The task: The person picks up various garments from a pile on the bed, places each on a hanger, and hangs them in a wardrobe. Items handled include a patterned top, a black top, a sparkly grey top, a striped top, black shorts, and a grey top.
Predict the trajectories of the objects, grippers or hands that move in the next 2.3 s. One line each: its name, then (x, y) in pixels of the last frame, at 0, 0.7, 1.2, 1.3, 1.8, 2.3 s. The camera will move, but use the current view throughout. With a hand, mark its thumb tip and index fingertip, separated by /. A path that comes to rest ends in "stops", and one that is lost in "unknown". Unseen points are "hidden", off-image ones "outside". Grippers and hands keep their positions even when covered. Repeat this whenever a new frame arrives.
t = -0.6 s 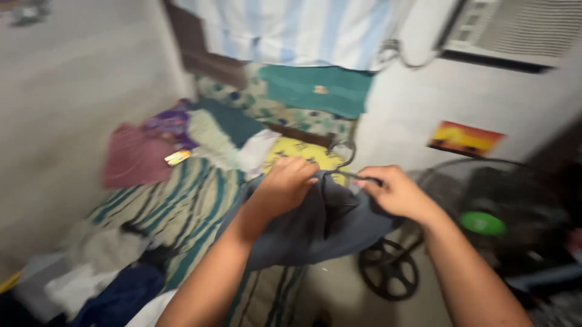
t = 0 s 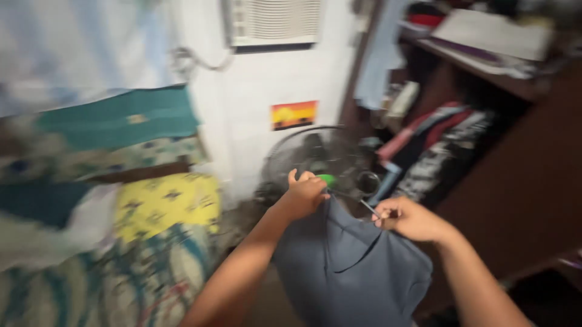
grey top: (350, 268) (445, 234) (448, 176) (456, 166) (468, 160) (471, 166)
black clothes hanger: (350, 200) (464, 171) (501, 136) (508, 130) hidden hidden
left hand: (326, 197)/(324, 187) (456, 179)/(455, 175) (477, 145)/(478, 151) (481, 138)/(480, 143) (495, 130)/(495, 131) (476, 157)/(477, 151)
right hand: (379, 222)/(377, 222) (468, 180)/(466, 175) (495, 138)/(497, 140) (501, 132)/(504, 133) (520, 124)/(526, 126) (507, 133)/(509, 135)

